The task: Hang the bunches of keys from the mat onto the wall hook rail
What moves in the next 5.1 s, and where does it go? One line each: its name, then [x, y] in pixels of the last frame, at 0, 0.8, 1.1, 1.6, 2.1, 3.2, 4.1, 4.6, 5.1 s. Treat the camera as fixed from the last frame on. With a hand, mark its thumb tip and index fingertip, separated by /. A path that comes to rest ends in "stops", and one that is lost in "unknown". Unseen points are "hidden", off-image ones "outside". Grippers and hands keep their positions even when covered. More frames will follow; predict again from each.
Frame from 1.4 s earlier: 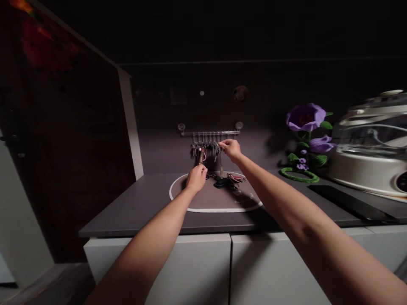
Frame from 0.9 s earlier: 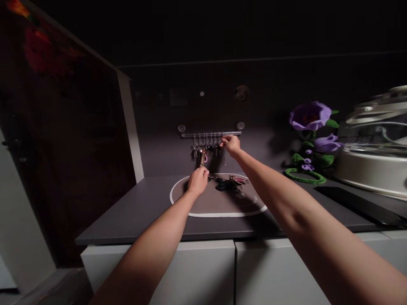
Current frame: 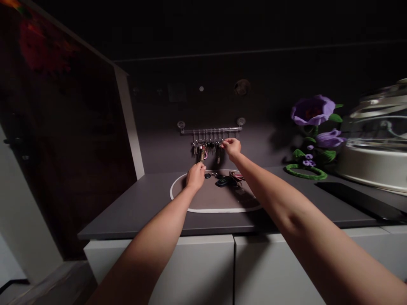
key bunch with dark oval fob: [212, 175] [212, 175] [212, 175] [212, 175] [214, 178] [213, 171] [213, 169] [216, 169] [224, 167]
left hand: [204, 167]/[205, 169] [203, 176]/[205, 175] [204, 178]/[204, 179] [202, 177]/[202, 179] [200, 175]/[202, 176] [205, 161]/[205, 164] [202, 160]/[203, 163] [205, 164]/[207, 169] [216, 169]/[216, 176]
right hand: [223, 142]/[224, 141] [219, 170]/[218, 170] [218, 176]/[215, 176] [218, 176]/[215, 176] [218, 176]/[216, 176] [212, 169]/[212, 170] [216, 165]/[213, 163] [218, 162]/[219, 161] [226, 155]/[225, 155]

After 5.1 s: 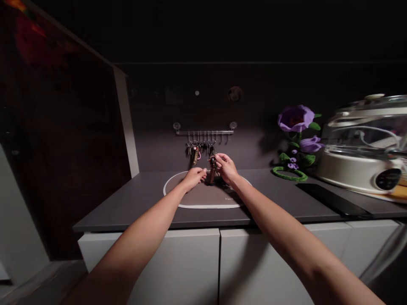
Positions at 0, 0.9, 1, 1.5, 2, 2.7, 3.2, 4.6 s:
key bunch with dark oval fob: [214, 166] [220, 146] [219, 147] [218, 150] stops
large key bunch with black and red fobs: hidden [220, 179] [220, 179] [220, 179] [220, 179] [220, 179] [222, 179] [211, 170]
left hand: [208, 169]/[207, 176] [205, 168]/[203, 175] [205, 167]/[203, 175] [204, 167]/[203, 175] [205, 168]/[204, 175] [217, 175]/[216, 171] [220, 182]/[219, 178] [206, 158]/[205, 161]
right hand: [216, 156]/[217, 156] [220, 136]/[221, 138] [220, 137]/[221, 138] [219, 140]/[219, 143] [220, 146]/[220, 146] [228, 167]/[226, 165] [226, 171]/[223, 169] [219, 170]/[217, 167]

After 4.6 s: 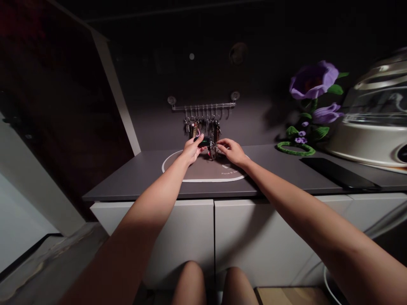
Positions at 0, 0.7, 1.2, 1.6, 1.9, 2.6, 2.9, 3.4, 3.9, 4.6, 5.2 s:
large key bunch with black and red fobs: [209, 147] [211, 145] [214, 144] [219, 146] [223, 145] [230, 127] [227, 126] stops
left hand: [204, 134]/[204, 137] [204, 133]/[204, 136] [204, 138]/[205, 140] [210, 143]/[210, 146] [214, 146]/[214, 149] [211, 144]/[212, 149] [213, 145]/[213, 150] [212, 145]/[213, 150] [211, 146]/[212, 150] [210, 150]/[213, 151] [211, 154]/[212, 153]
right hand: [218, 146]/[216, 144] [218, 144]/[217, 145] [226, 136]/[225, 140] [227, 134]/[227, 138] [227, 131]/[227, 135] [230, 112]/[234, 119] [227, 110]/[230, 116] [225, 114]/[226, 120] unknown

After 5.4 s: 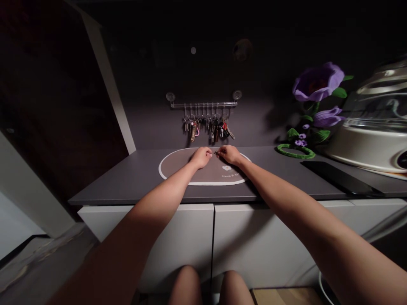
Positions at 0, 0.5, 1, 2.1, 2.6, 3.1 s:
small reddish key bunch: [217, 154] [215, 149] [220, 146] hidden hidden [233, 122]
left hand: [211, 155]/[212, 154] [210, 154]/[212, 153] [210, 153]/[212, 153] [211, 153]/[213, 155] [211, 153]/[213, 155] [215, 151]/[203, 132]
right hand: [218, 153]/[218, 155] [219, 147]/[218, 149] [221, 141]/[221, 143] unknown

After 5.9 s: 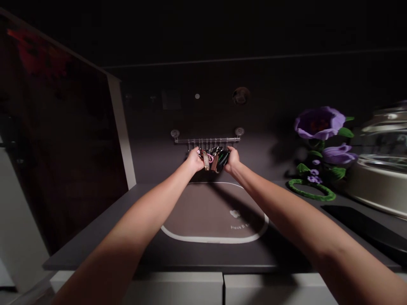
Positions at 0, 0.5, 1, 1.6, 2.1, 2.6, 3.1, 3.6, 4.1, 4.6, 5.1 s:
key bunch with brown tag: [215, 164] [216, 145] [208, 195] [214, 205] [214, 205] hidden hidden hidden hidden hidden hidden
large key bunch with black and red fobs: [224, 158] [221, 140] [222, 191] [234, 201] stops
small silver key bunch: [179, 196] [179, 196] [179, 196] [179, 196] [179, 196] [179, 196] [179, 196] [179, 196] [179, 196] [179, 193] [181, 186]
key bunch with gold tag and pink loop: [207, 160] [208, 143] [200, 190] [191, 204] stops
dark metal key bunch: [201, 154] [197, 168] [193, 183] hidden hidden hidden hidden hidden hidden hidden hidden
silver and black key bunch: [212, 152] [209, 168] [206, 185] [204, 198] [204, 198] hidden hidden hidden hidden hidden hidden
left hand: [198, 147]/[202, 150] [200, 138]/[203, 133] [194, 177]/[195, 178] [184, 196]/[183, 182] [189, 176]/[179, 191] [172, 181]/[169, 208] [179, 176]/[178, 192] [178, 176]/[179, 177] [180, 189]/[178, 192] [180, 188]/[181, 190] [182, 180]/[180, 182]

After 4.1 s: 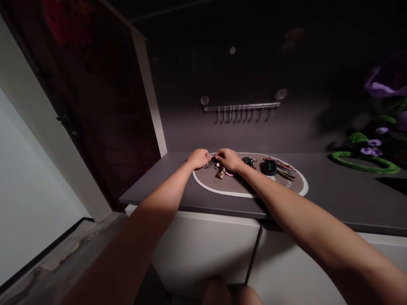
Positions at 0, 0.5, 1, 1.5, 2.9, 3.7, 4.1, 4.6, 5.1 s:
small silver key bunch: [209, 164] [210, 162] [213, 154] [215, 150] [217, 126] stops
left hand: [212, 157]/[209, 160] [213, 156]/[213, 158] [216, 148]/[213, 150] [218, 144]/[215, 146] [211, 147]/[213, 151] [209, 148]/[212, 151] [209, 149]/[213, 151] [212, 160]/[216, 156] [211, 161]/[216, 158]
right hand: [217, 157]/[215, 158] [216, 158]/[215, 158] [216, 152]/[215, 151] [217, 147]/[218, 149] [218, 121]/[219, 120] [217, 127]/[218, 129] [219, 138]/[218, 136] [222, 156]/[219, 155] [221, 156]/[218, 155]

